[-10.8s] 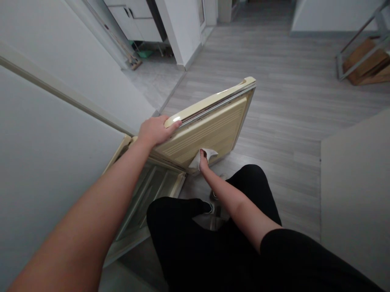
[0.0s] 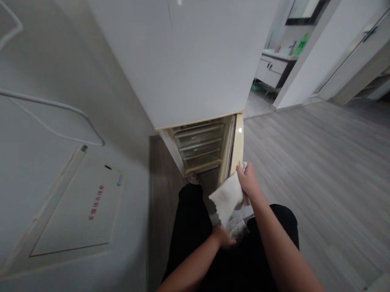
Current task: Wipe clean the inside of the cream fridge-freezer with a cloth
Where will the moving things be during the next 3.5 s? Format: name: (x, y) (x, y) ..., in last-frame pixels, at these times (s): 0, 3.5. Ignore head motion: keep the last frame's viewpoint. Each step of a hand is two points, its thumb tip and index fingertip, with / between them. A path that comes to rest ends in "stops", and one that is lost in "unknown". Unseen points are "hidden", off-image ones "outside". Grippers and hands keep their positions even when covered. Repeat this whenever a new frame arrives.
white cleaning cloth: (228, 199) (216, 205)
small cream freezer door: (233, 152) (205, 147)
left hand: (236, 243)/(230, 223) (218, 218)/(217, 214)

